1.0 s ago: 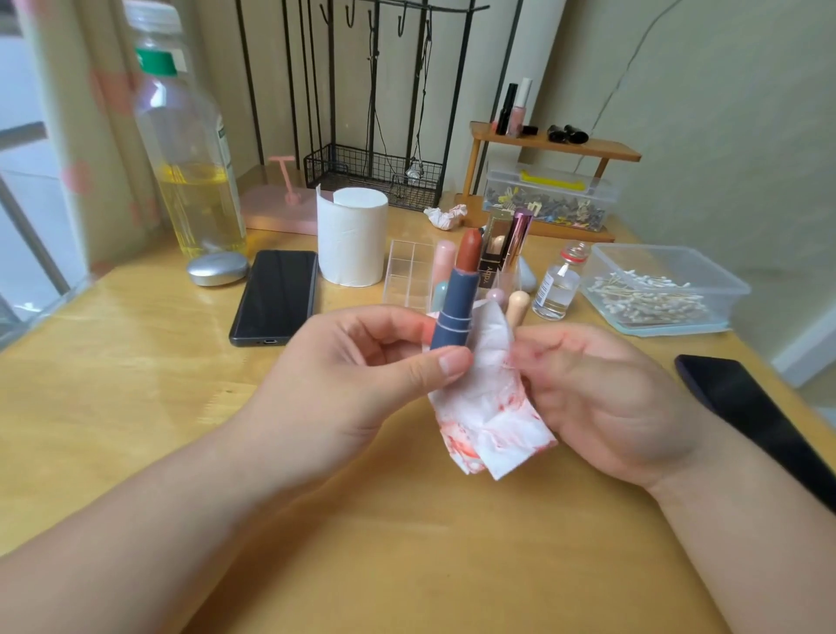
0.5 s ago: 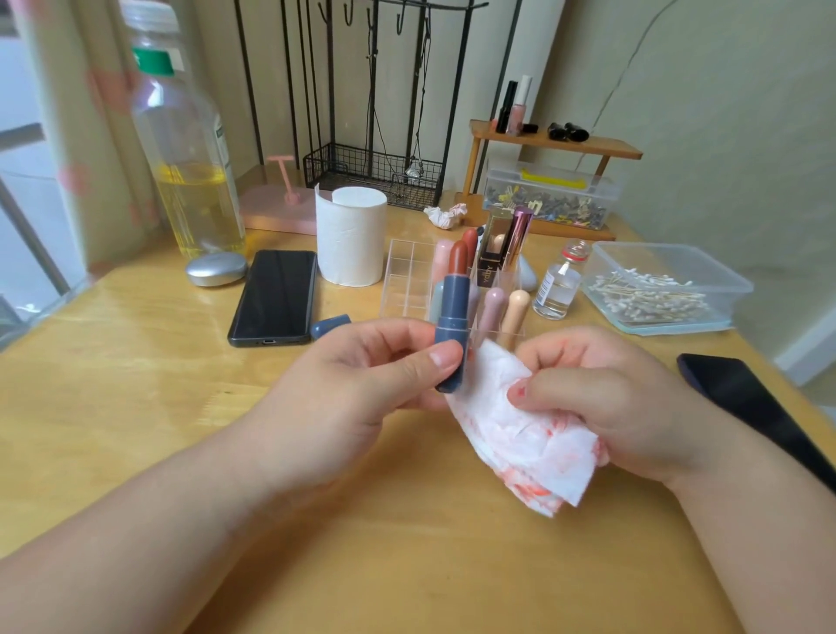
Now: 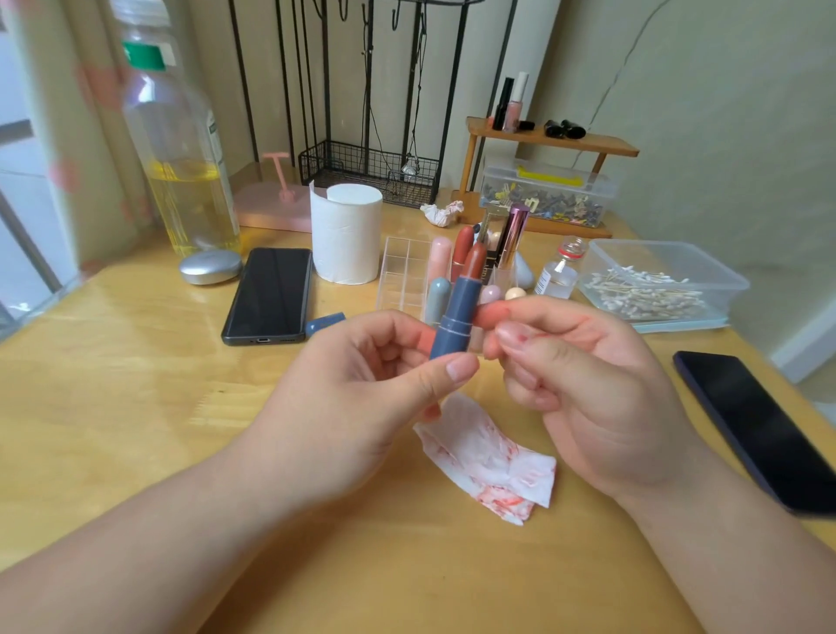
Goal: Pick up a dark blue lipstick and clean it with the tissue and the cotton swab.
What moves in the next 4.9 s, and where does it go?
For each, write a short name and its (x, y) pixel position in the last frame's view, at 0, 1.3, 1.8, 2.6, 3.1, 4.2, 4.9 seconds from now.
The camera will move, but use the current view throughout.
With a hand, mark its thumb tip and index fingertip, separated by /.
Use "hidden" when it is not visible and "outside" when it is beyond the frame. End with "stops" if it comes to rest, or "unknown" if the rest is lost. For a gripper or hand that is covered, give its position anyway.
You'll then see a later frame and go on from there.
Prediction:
dark blue lipstick tube: (456, 324) (480, 368) (465, 378) (466, 386) (466, 390) (469, 344) (455, 386)
dark blue lipstick cap: (325, 323) (325, 323) (325, 323) (325, 323) (325, 323) (335, 313) (413, 348)
left hand: (467, 361)/(448, 363) (506, 420)/(471, 398) (514, 424)/(446, 385) (509, 420)/(451, 416) (499, 426)/(455, 394) (343, 309)/(350, 304) (445, 372)/(424, 369)
right hand: (491, 350)/(466, 329) (480, 351)/(503, 369) (467, 360)/(480, 377) (449, 361)/(462, 376) (461, 371)/(466, 373) (453, 368)/(468, 340) (434, 406)/(442, 365)

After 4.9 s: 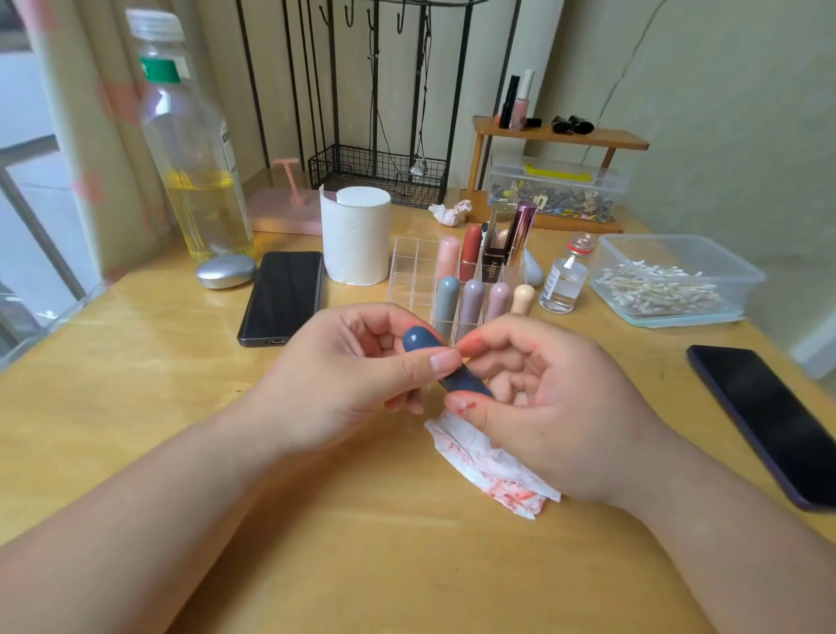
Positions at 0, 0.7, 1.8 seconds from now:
dark blue lipstick tube: (465, 382) (438, 394) (418, 302)
dark blue lipstick cap: (422, 344) (434, 334) (413, 263)
left hand: (455, 368)/(434, 365) (456, 365)/(421, 341) (392, 303)/(375, 347)
right hand: (444, 401)/(452, 361) (445, 385)/(447, 300) (414, 276)/(426, 253)

